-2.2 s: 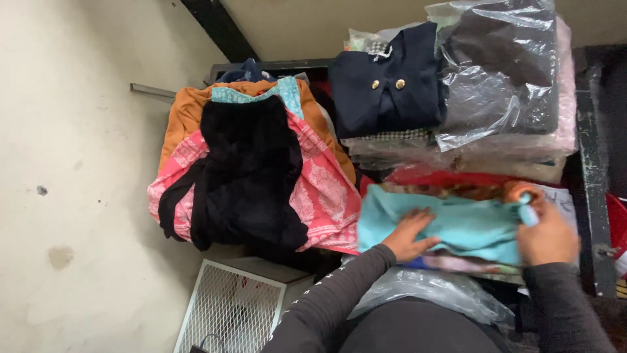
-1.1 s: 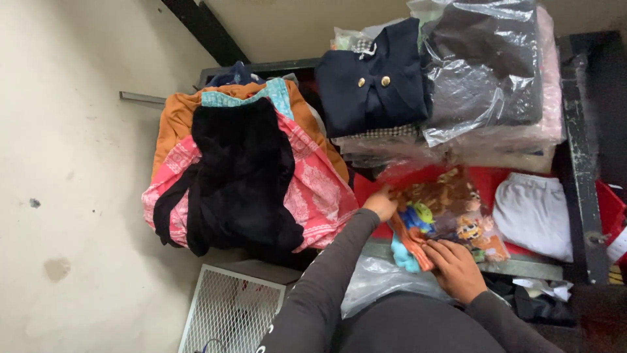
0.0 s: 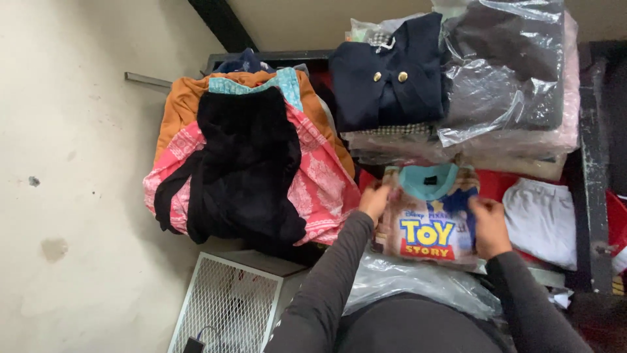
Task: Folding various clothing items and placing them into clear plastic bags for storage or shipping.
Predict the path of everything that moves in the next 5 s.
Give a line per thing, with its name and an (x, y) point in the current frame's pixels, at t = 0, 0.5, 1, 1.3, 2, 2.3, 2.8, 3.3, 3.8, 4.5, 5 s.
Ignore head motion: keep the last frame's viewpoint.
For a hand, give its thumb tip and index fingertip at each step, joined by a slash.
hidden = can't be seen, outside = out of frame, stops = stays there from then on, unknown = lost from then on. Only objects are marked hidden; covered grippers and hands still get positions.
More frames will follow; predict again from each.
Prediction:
Toy Story print shirt: (428, 216) (434, 214) (440, 207) (440, 203) (441, 202) (456, 204) stops
clear plastic bag: hidden hidden hidden (406, 278) (408, 270) (409, 246) (443, 198) (412, 203) (438, 203) (436, 225) (429, 220)
left hand: (394, 185)/(384, 187) (392, 203)/(382, 205) (399, 201)/(393, 201) (398, 282)/(385, 268) (396, 242)/(397, 242) (407, 194)/(409, 184) (418, 227)/(411, 188) (359, 186)/(362, 184) (384, 165)/(394, 161) (375, 216)/(373, 227) (371, 207)/(377, 216)
right hand: (471, 198)/(479, 200) (469, 218)/(477, 225) (464, 207)/(486, 201) (426, 257)/(423, 226) (427, 251)/(425, 221) (431, 242)/(424, 234) (451, 225)/(479, 217) (497, 222)/(505, 235) (521, 171)/(542, 157) (514, 180)/(536, 170) (469, 204)/(469, 209)

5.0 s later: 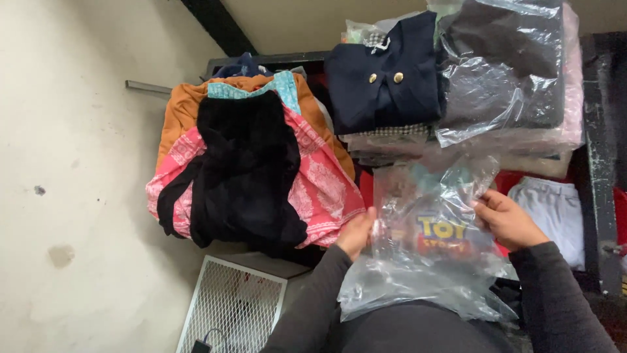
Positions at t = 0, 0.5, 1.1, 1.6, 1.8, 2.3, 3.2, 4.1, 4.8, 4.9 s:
Toy Story print shirt: (441, 213) (441, 213) (441, 213) (441, 213) (441, 213) (442, 214) (495, 191) (453, 242) (428, 223) (425, 226)
clear plastic bag: (431, 221) (424, 216) (407, 227) (415, 225) (409, 219) (404, 222) (405, 198) (408, 184) (415, 204) (416, 205)
left hand: (371, 208)/(379, 217) (363, 214)/(343, 200) (378, 215)/(384, 191) (378, 231)/(366, 233) (429, 306)/(423, 280) (404, 272)/(397, 276) (404, 251)/(401, 220) (392, 208)/(394, 203) (444, 295)/(443, 264) (429, 298)/(420, 236)
right hand: (471, 203)/(472, 208) (477, 212)/(485, 205) (482, 206)/(445, 199) (476, 206)/(475, 203) (462, 210)/(459, 204) (451, 218)/(486, 217) (503, 212)/(523, 192) (459, 250)/(450, 233) (435, 247)/(446, 235) (443, 249)/(448, 223)

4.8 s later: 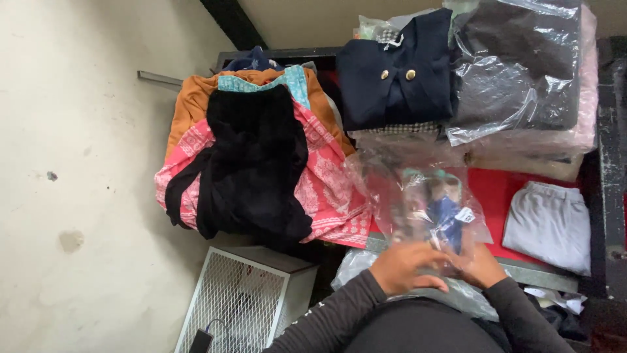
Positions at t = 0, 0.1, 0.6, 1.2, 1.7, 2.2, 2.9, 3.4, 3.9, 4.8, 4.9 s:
Toy Story print shirt: (433, 216) (431, 219) (433, 228) (434, 229) (439, 221) (438, 213) (423, 209) (430, 203) (428, 204) (427, 214) (429, 217)
clear plastic bag: (419, 201) (421, 202) (426, 204) (429, 214) (433, 211) (435, 214) (424, 213) (431, 212) (428, 220) (428, 224) (430, 225)
left hand: (445, 291)/(445, 260) (429, 293)/(423, 233) (397, 251)/(388, 226) (392, 262)/(390, 230) (394, 253)/(383, 244) (389, 258)/(390, 226) (377, 252)/(375, 243) (385, 240)/(390, 211) (384, 260)/(399, 259) (422, 278)/(404, 215) (424, 276)/(406, 214)
right hand: (438, 245)/(449, 234) (445, 247)/(452, 221) (465, 253)/(467, 243) (475, 254)/(479, 244) (478, 272)/(483, 245) (486, 271)/(474, 238) (462, 259)/(466, 235) (488, 252)/(495, 231) (466, 244)/(465, 228) (448, 232)/(473, 215) (456, 233)/(451, 234)

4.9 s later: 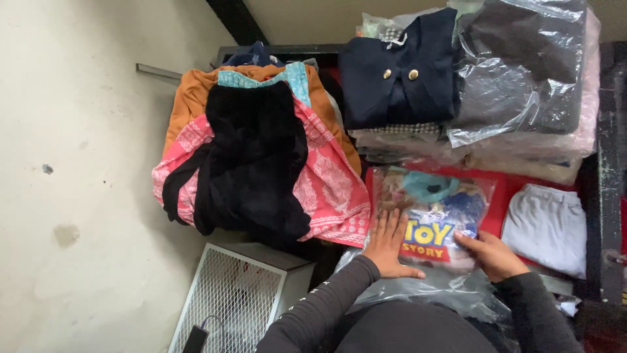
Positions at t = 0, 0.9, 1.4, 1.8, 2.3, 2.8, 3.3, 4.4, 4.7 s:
Toy Story print shirt: (429, 218) (437, 203) (438, 204) (441, 203) (437, 201) (432, 203) (429, 205) (434, 211) (434, 211)
clear plastic bag: (429, 226) (436, 215) (439, 216) (441, 213) (437, 208) (433, 211) (429, 212) (428, 219) (429, 220)
left hand: (422, 277)/(405, 215) (388, 255)/(405, 242) (411, 284)/(406, 284) (431, 255)/(439, 253) (430, 249)/(431, 227) (426, 240)/(418, 243) (422, 239)/(427, 231) (366, 258)/(378, 245) (359, 254)/(385, 255)
right hand: (455, 234)/(449, 235) (463, 240)/(461, 224) (462, 275)/(460, 236) (445, 273)/(447, 275) (454, 264)/(447, 246) (436, 263)/(440, 240) (436, 250)/(438, 243) (492, 278)/(472, 258) (477, 286)/(473, 271)

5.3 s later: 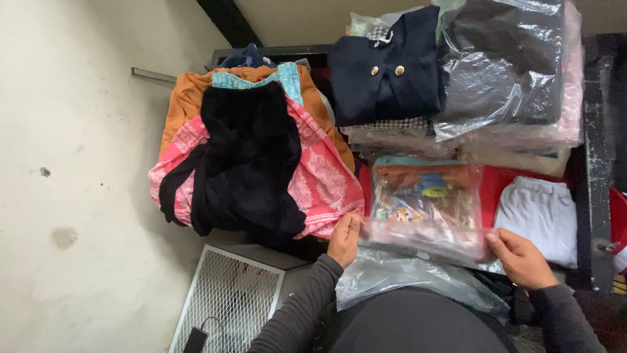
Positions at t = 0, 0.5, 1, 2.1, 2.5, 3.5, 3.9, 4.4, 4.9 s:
Toy Story print shirt: (425, 203) (425, 203) (427, 211) (424, 200) (422, 200) (421, 200) (421, 201) (429, 204) (472, 184)
clear plastic bag: (425, 212) (427, 211) (426, 213) (425, 206) (424, 205) (423, 206) (421, 206) (428, 209) (468, 193)
left hand: (355, 218)/(363, 227) (361, 209)/(367, 213) (380, 205)/(379, 195) (410, 207)/(408, 182) (411, 205)/(408, 184) (410, 205)/(408, 185) (409, 205)/(407, 185) (408, 205)/(404, 181) (383, 190)/(400, 203)
right hand: (489, 236)/(489, 254) (489, 212)/(485, 228) (467, 219)/(477, 223) (430, 203)/(433, 184) (429, 201)/(432, 185) (428, 201)/(431, 187) (426, 203)/(431, 186) (449, 218)/(474, 206) (472, 247)/(476, 239)

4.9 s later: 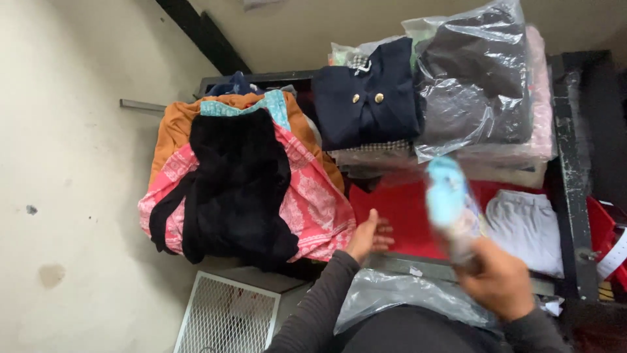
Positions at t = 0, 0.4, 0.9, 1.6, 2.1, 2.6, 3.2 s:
Toy Story print shirt: (453, 208) (436, 224) (439, 223) (456, 190) (443, 186) (440, 180) (382, 199)
clear plastic bag: (453, 211) (435, 227) (439, 226) (457, 190) (447, 185) (443, 179) (384, 197)
folded light gray garment: (525, 228) (525, 228) (532, 200) (452, 223) (447, 226) (438, 221) (378, 237)
left hand: (372, 211)/(390, 222) (398, 240)/(390, 241) (417, 246)/(393, 210) (407, 229)/(398, 220) (364, 198)/(363, 195) (303, 177)/(298, 153) (326, 145)/(332, 133)
right hand: (461, 264)/(464, 256) (476, 265)/(468, 239) (540, 224)/(544, 212) (432, 234)/(437, 220) (453, 234)/(475, 207) (444, 218)/(493, 207) (391, 235)/(419, 213)

